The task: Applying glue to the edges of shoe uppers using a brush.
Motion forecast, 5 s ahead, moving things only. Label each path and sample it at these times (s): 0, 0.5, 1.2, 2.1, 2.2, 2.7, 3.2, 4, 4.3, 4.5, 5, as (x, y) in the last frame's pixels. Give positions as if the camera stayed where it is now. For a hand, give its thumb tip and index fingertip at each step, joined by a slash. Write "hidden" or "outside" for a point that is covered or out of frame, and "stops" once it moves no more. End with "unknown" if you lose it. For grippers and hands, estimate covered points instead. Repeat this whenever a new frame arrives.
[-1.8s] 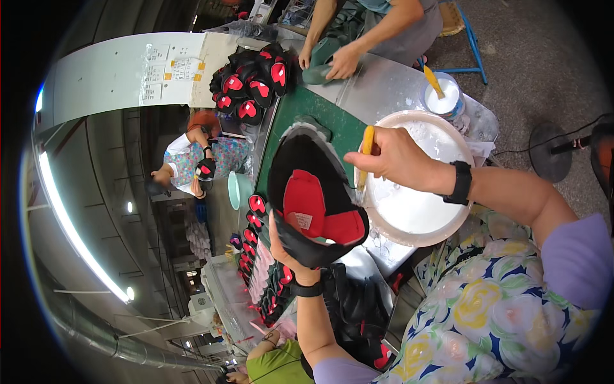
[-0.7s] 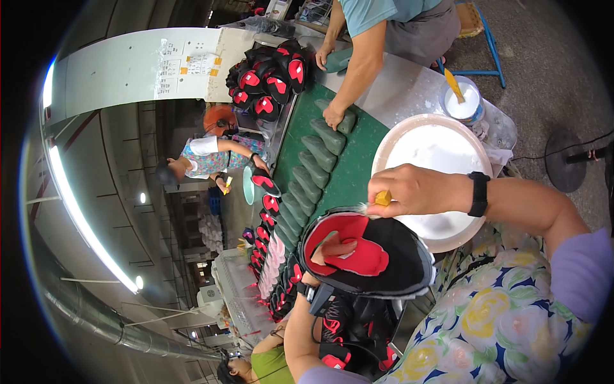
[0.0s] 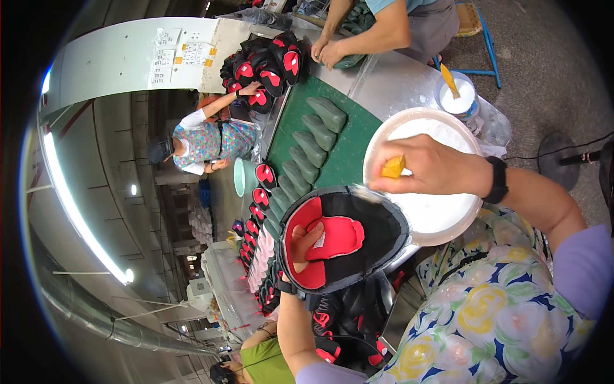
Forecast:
yellow-handled glue brush: (386, 175) (409, 162) (424, 159) (406, 189) (401, 204) (385, 143) (385, 149) (381, 162) (374, 177) (350, 207) (411, 163)
black shoe upper with red lining: (341, 240) (316, 208) (315, 228) (298, 240) stops
black shoe upper with red lining: hidden hidden hidden (288, 327) (284, 312) (331, 233) (324, 191) (311, 183) (346, 243) (371, 257) (340, 231)
left hand: (321, 224)/(322, 209) (310, 230)/(304, 222) (310, 249)/(306, 249) (282, 332)/(273, 321) (275, 318)/(273, 310) (312, 227)/(301, 206) (302, 206)/(284, 195) (298, 202)/(274, 186) (334, 246)/(331, 220) (365, 241)/(363, 213) (328, 229)/(323, 202)
right hand: (375, 193)/(385, 176) (407, 158)/(411, 154) (418, 144)/(424, 145) (401, 199)/(410, 189) (398, 211)/(403, 199) (383, 155)/(389, 140) (372, 143)/(387, 141) (369, 157)/(385, 159) (376, 196)/(377, 179) (360, 225)/(362, 208) (410, 180)/(413, 167)

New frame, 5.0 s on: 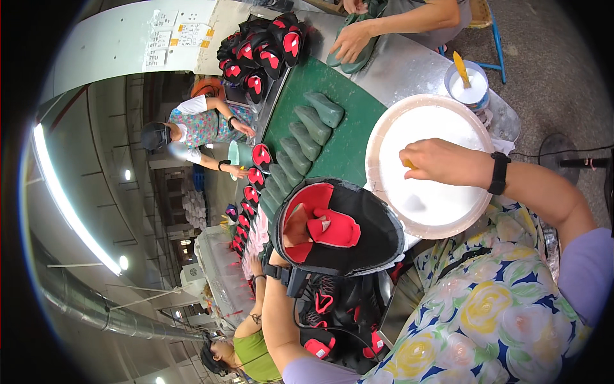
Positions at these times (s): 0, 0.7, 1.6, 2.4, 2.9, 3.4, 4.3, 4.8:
yellow-handled glue brush: (408, 162) (406, 162) (403, 155) (427, 140) (417, 169) (410, 152) (396, 167) (362, 211)
black shoe upper with red lining: (336, 228) (338, 225) (309, 203) (272, 251) stops
black shoe upper with red lining: (328, 285) (328, 285) (328, 285) (328, 285) (310, 304) (338, 245) (336, 176) (372, 249)
left hand: (323, 226)/(318, 199) (323, 211)/(318, 183) (309, 222)/(300, 215) (291, 259)/(289, 251) (307, 308)/(303, 293) (314, 246)/(312, 233) (321, 190)/(299, 179) (352, 230)/(357, 216)
right hand: (406, 179)/(411, 166) (393, 182)/(400, 164) (405, 155)/(405, 149) (425, 125)/(427, 127) (413, 171)/(420, 168) (407, 166)/(412, 153) (382, 156)/(398, 159) (371, 228)/(372, 210)

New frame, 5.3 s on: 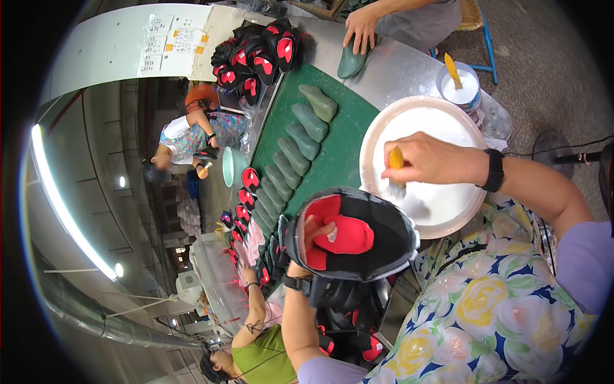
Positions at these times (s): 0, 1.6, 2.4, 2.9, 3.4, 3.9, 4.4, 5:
yellow-handled glue brush: (396, 168) (405, 161) (426, 145) (424, 177) (431, 184) (432, 176) (426, 189) (404, 201)
black shoe upper with red lining: (351, 235) (302, 215) (291, 225) stops
black shoe upper with red lining: hidden hidden (325, 270) (334, 282) (337, 269) (340, 283) (342, 276) (272, 285)
left hand: (332, 224)/(332, 209) (299, 227)/(293, 225) (317, 276)/(311, 257) (342, 297)/(340, 291) (372, 265)/(353, 255) (337, 312)/(329, 304) (345, 294)/(341, 274) (272, 306)/(258, 294)
right hand: (392, 174)/(398, 163) (408, 161)/(409, 156) (423, 130)/(426, 132) (423, 167)/(426, 164) (431, 176)/(434, 171) (432, 167)/(434, 164) (425, 185)/(428, 179) (411, 212)/(411, 199)

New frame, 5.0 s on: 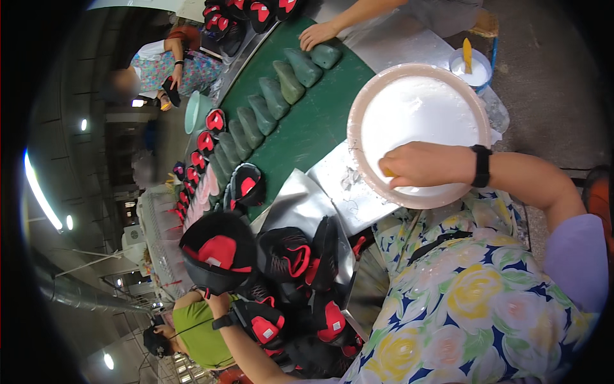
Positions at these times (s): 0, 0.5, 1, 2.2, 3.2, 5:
yellow-handled glue brush: (388, 171) (384, 82) (398, 105) (399, 117) (414, 125) (393, 163)
black shoe upper with red lining: (219, 252) (308, 183) (303, 131) (329, 198) (299, 149) (251, 177)
black shoe upper with red lining: (286, 254) hidden hidden hidden hidden (236, 242)
left hand: (218, 276)/(203, 260) (285, 172)/(280, 149) (284, 150)/(272, 141) (307, 190)/(305, 168) (282, 157)/(275, 132) (223, 254)/(216, 241)
right hand: (394, 183)/(395, 170) (380, 93)/(385, 79) (389, 92)/(401, 104) (390, 128)/(398, 118) (409, 141)/(414, 129) (392, 174)/(398, 163)

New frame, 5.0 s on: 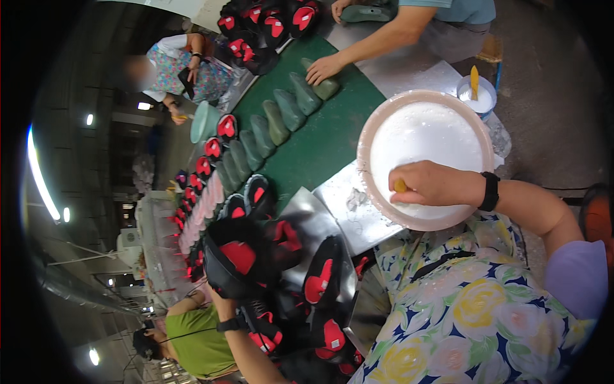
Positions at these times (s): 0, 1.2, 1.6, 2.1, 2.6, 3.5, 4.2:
yellow-handled glue brush: (400, 188) (413, 148) (421, 149) (399, 153) (433, 137) (425, 175) (435, 154)
black shoe upper with red lining: (238, 257) (322, 148) (344, 223) (360, 218) (335, 214) (313, 153) (263, 191)
left hand: (225, 268)/(218, 255) (296, 173)/(274, 154) (315, 222)/(321, 196) (340, 220)/(345, 196) (314, 191)/(318, 181) (296, 164)/(292, 154) (264, 206)/(256, 198)
right hand: (399, 198)/(404, 188) (408, 135)/(416, 145) (421, 174)/(427, 157) (393, 167)/(398, 154) (426, 148)/(432, 141) (424, 183)/(432, 169) (439, 144)/(442, 141)

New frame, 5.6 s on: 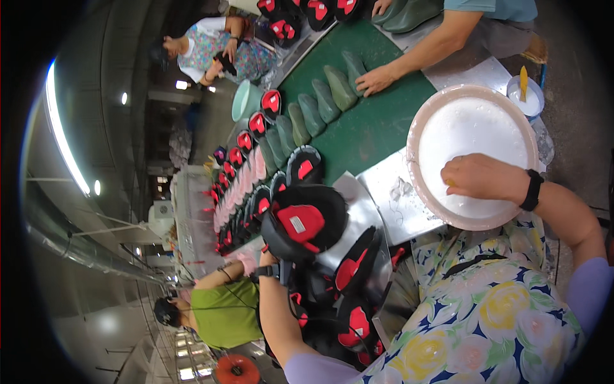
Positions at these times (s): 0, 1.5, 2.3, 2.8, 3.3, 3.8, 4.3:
yellow-handled glue brush: (449, 180) (467, 132) (454, 141) (475, 129) (478, 126) (494, 142) (485, 153)
black shoe upper with red lining: (303, 223) (359, 138) hidden hidden hidden hidden (308, 191)
left hand: (261, 216)/(275, 212) (353, 158)/(325, 127) unknown
right hand: (449, 190)/(454, 179) (460, 123)/(465, 131) (446, 152)/(454, 144) (470, 145)/(473, 134) (471, 144)/(475, 135) (488, 154)/(489, 142) (491, 145)/(494, 143)

